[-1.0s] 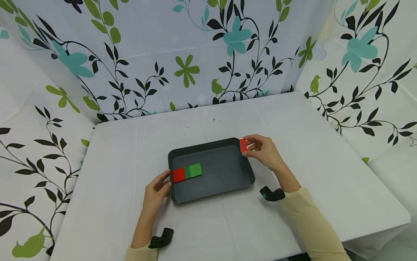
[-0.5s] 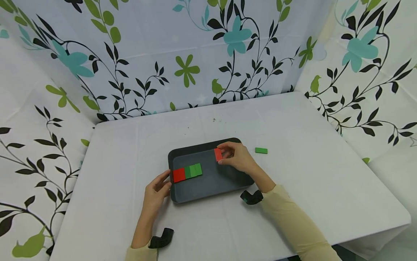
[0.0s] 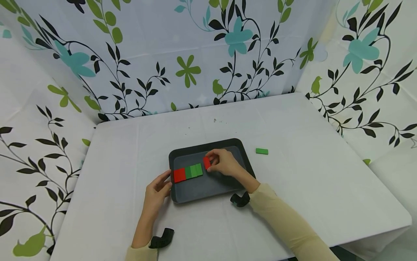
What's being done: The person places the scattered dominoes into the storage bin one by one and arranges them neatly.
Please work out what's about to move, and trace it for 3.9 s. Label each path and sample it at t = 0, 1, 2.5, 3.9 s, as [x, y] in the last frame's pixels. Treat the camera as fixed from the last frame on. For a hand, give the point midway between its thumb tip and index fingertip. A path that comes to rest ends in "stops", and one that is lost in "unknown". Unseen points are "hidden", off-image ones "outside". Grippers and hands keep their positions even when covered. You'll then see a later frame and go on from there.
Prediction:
green domino: [262, 152] [262, 152] [261, 151] [233, 146]
right hand: [203, 163] [202, 168] [259, 153] [230, 147]

